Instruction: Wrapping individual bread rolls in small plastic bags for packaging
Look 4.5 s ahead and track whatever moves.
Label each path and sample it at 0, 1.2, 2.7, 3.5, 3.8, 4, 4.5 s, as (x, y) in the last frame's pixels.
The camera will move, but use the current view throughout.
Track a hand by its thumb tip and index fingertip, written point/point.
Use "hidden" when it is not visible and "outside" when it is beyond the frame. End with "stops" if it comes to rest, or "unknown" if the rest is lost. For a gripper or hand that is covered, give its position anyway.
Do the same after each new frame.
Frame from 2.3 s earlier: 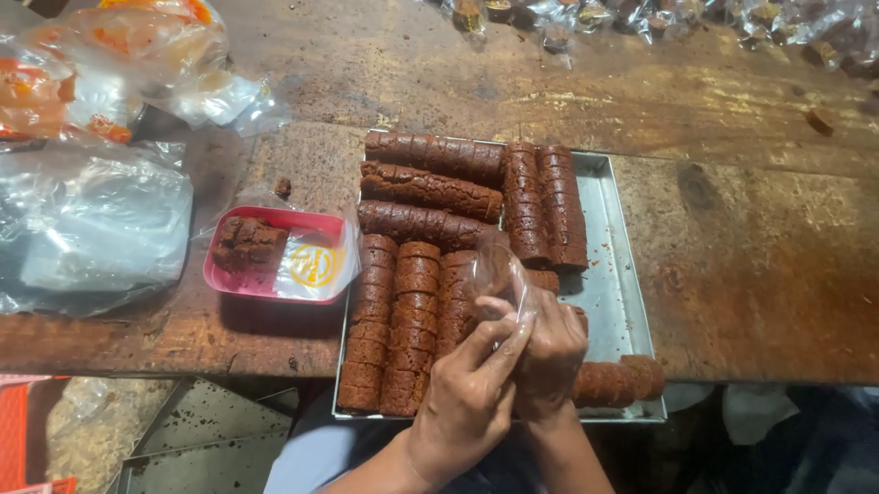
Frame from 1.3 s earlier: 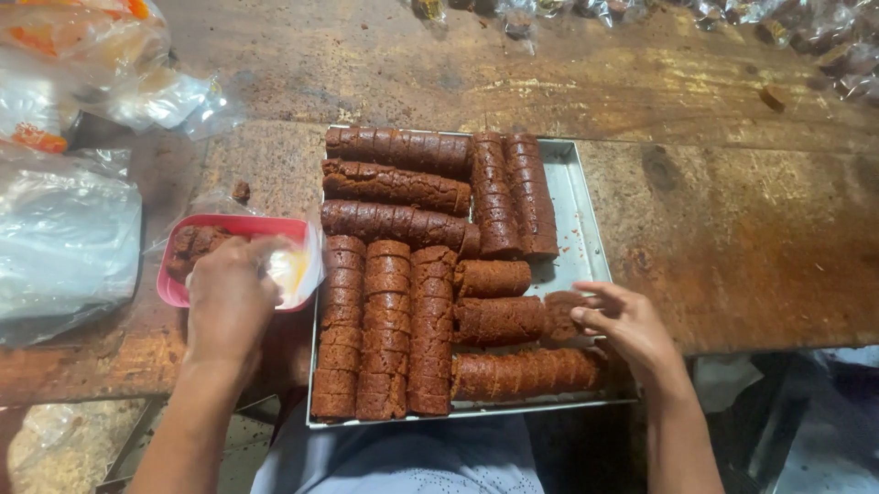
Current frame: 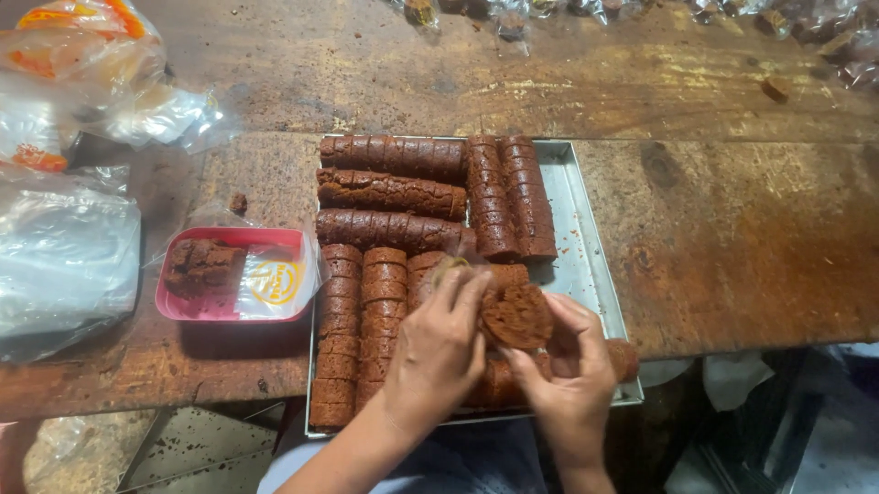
brown cake roll slice: hidden (537, 322) (567, 370) hidden hidden hidden hidden
small clear plastic bag: (276, 281) (300, 270) (574, 366) hidden hidden hidden hidden
brown cake roll slice: hidden hidden (517, 281) (532, 286) (488, 316) (480, 332) (468, 301)
small clear plastic bag: hidden hidden (302, 266) (326, 244) (451, 259) (443, 260) (470, 287)
left hand: (472, 325)/(488, 272) (298, 279)/(289, 272) (307, 257)/(294, 235) (332, 290)/(357, 249) (464, 332)/(483, 267) (475, 340)/(493, 280) (478, 371)/(514, 351)
right hand: (510, 350)/(548, 301) (531, 314)/(542, 294) (584, 374)/(549, 383) (555, 311)/(542, 270) (482, 348)/(501, 320) (484, 345)/(487, 305) (480, 324)/(471, 283)

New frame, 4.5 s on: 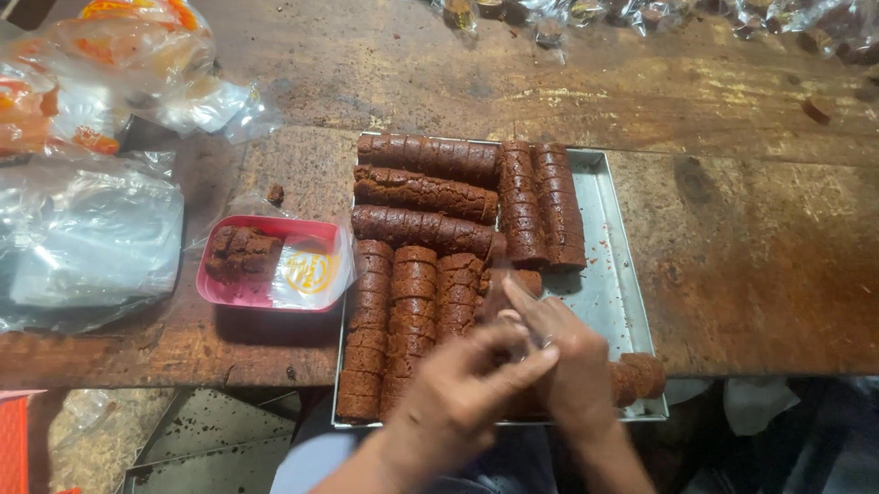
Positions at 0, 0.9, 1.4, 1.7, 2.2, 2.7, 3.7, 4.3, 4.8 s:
brown cake roll slice: hidden (569, 314) (527, 327) (507, 345) (567, 434) hidden hidden hidden hidden
small clear plastic bag: (309, 272) (319, 266) (486, 272) (467, 279) (559, 422) hidden hidden hidden hidden
brown cake roll slice: hidden hidden hidden hidden (533, 285) (536, 288) (519, 315) hidden hidden
small clear plastic bag: hidden hidden (306, 271) (306, 271) (306, 271) (331, 257) (491, 266) (562, 372) hidden
small clear plastic bag: hidden hidden hidden hidden hidden hidden (316, 271) (316, 271) (333, 261)
left hand: (511, 375)/(552, 357) (279, 277)/(312, 244) (495, 347)/(519, 286) (481, 357)/(512, 296) (356, 285)/(403, 243) (343, 271)/(315, 268) (489, 342)/(506, 275) (557, 444)/(584, 421) (333, 270)/(330, 238)
right hand: (510, 328)/(505, 286) (582, 316)/(582, 278) (513, 348)/(561, 315) (518, 357)/(505, 318) (515, 404)/(578, 440) (525, 286)/(546, 274) (506, 346)/(532, 320) (553, 406)/(544, 404) (519, 325)/(524, 319)

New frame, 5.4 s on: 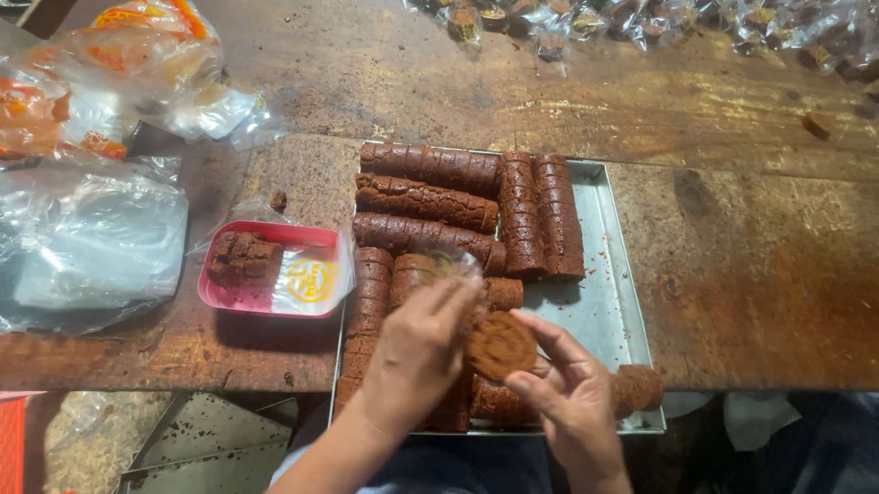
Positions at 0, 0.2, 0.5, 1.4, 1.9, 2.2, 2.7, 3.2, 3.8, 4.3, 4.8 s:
brown cake roll slice: (500, 346) (521, 324) (496, 299) hidden hidden hidden hidden hidden hidden hidden hidden
small clear plastic bag: (450, 268) (494, 268) (491, 274) hidden hidden hidden hidden hidden hidden hidden hidden
brown cake roll slice: hidden hidden hidden (517, 298) (542, 294) (511, 320) (496, 339) (503, 298) (548, 147) hidden hidden
small clear plastic bag: (309, 280) (309, 280) (309, 280) (338, 268) (351, 247) (482, 265) (488, 272) (509, 281) (551, 131) hidden hidden
brown cake roll slice: hidden hidden hidden hidden (494, 294) (494, 294) (494, 294) (494, 294) (494, 294) (525, 293) (511, 329)
small clear plastic bag: hidden hidden hidden hidden hidden (310, 280) (310, 280) (310, 280) (327, 269) (319, 277) (479, 277)
left hand: (447, 329)/(479, 277) (490, 345)/(513, 282) (510, 350)/(532, 315) (338, 274)/(318, 269) (361, 294)/(378, 260) (480, 338)/(507, 281) (482, 336)/(510, 285) (519, 364)/(535, 317) (305, 290)/(326, 232) (309, 278)/(305, 259) (486, 354)/(500, 286)
right hand: (507, 382)/(515, 317) (500, 353)/(531, 329) (492, 341)/(514, 279) (521, 295)/(533, 280) (537, 303)/(550, 269) (500, 350)/(527, 320) (491, 358)/(491, 341) (507, 339)/(501, 317) (649, 223)/(642, 181) (539, 299)/(551, 254) (500, 358)/(531, 321)

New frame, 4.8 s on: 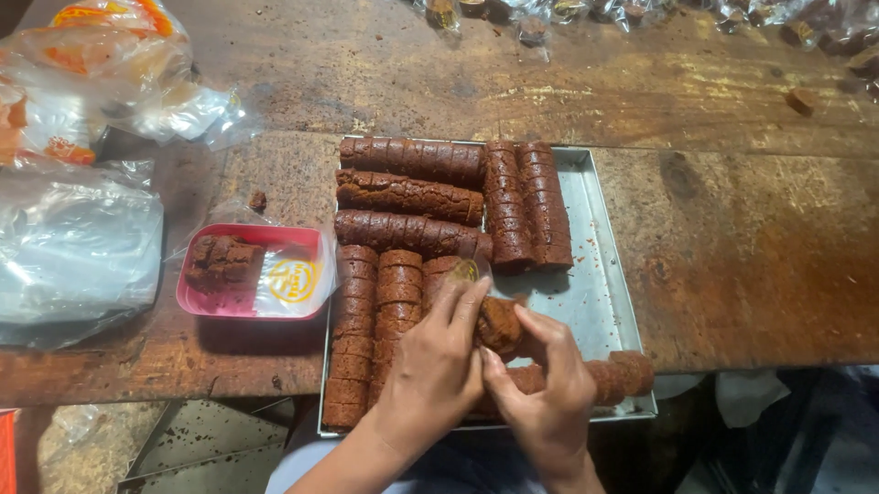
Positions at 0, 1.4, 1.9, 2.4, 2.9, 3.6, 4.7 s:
brown cake roll slice: hidden (532, 308) (493, 322) (491, 339) hidden hidden hidden
small clear plastic bag: (291, 280) (315, 271) (446, 271) (488, 329) hidden hidden hidden
brown cake roll slice: hidden (479, 329) (479, 330) (480, 331) (480, 332) (530, 321) (477, 313)
small clear plastic bag: hidden hidden (289, 280) (289, 280) (318, 270) (387, 254) (471, 293)
left hand: (476, 348)/(487, 279) (291, 290)/(313, 249) (464, 351)/(476, 282) (483, 392)/(528, 348) (313, 283)/(316, 269) (388, 309)/(416, 259) (507, 376)/(517, 329)
right hand: (490, 351)/(520, 313) (535, 318)/(533, 277) (482, 350)/(509, 303) (498, 377)/(467, 327) (470, 319)/(490, 308) (539, 323)/(540, 285) (494, 353)/(500, 311)

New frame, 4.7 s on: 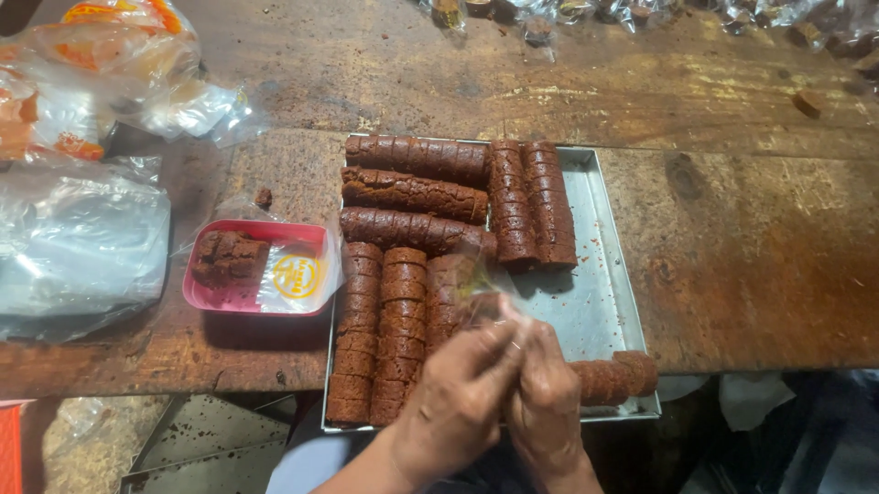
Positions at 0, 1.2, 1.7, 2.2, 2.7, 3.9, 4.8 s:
brown cake roll slice: (637, 373) (594, 338) (519, 341) (551, 238) hidden hidden hidden
small clear plastic bag: (297, 274) (362, 246) (495, 287) (569, 258) hidden hidden hidden
brown cake roll slice: hidden hidden (622, 380) (622, 380) (616, 370) (565, 367) hidden
small clear plastic bag: hidden (296, 277) (296, 277) (296, 277) (327, 260) (560, 354) hidden
brown cake roll slice: hidden hidden hidden hidden hidden (599, 385) (567, 340)
small clear plastic bag: hidden hidden hidden hidden hidden (295, 280) (390, 239)
left hand: (515, 372)/(525, 326) (370, 303)/(401, 259) (505, 349)/(527, 289) (338, 288)/(378, 223) (335, 268)/(310, 259) (383, 293)/(421, 252) (401, 310)/(429, 258)
right hand: (501, 349)/(508, 308) (598, 375)/(593, 305) (515, 357)/(533, 326) (618, 272)/(596, 245) (624, 385)/(611, 344) (606, 354)/(544, 338) (578, 379)/(569, 308)

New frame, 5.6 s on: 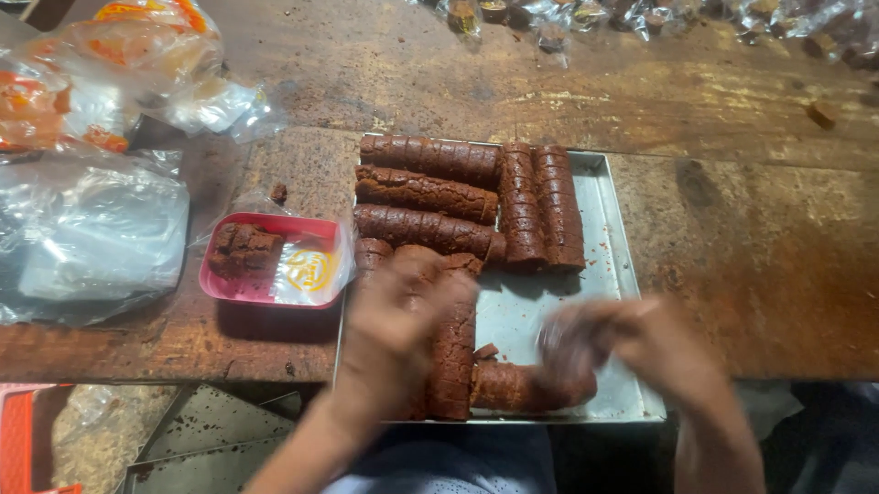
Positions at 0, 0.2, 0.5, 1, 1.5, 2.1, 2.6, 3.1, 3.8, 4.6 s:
brown cake roll slice: hidden (587, 385) (589, 380) (556, 327) (493, 317) (519, 364) hidden hidden hidden hidden
small clear plastic bag: (308, 270) (340, 255) (336, 263) (341, 252) (468, 263) (527, 354) hidden hidden hidden hidden
brown cake roll slice: hidden hidden hidden hidden hidden hidden (561, 391) (527, 329) (486, 352) (554, 215)
small clear plastic bag: hidden hidden hidden hidden (310, 269) (310, 269) (330, 264) (356, 242) (390, 293) (567, 235)
left hand: (423, 300)/(463, 282) (344, 270)/(335, 221) (323, 262)/(312, 265) (336, 280)/(355, 242) (465, 343)/(487, 263) (444, 328)/(472, 298) (321, 260)/(317, 260) (349, 291)/(376, 256) (431, 331)/(453, 303) (349, 259)/(364, 214)
right hand: (587, 345)/(550, 344) (647, 257)/(641, 226) (593, 388)/(586, 356) (575, 347)/(565, 296) (482, 346)/(505, 317) (560, 376)/(529, 382) (551, 402)/(539, 370) (541, 375)/(529, 297) (496, 376)/(483, 330) (614, 249)/(591, 247)

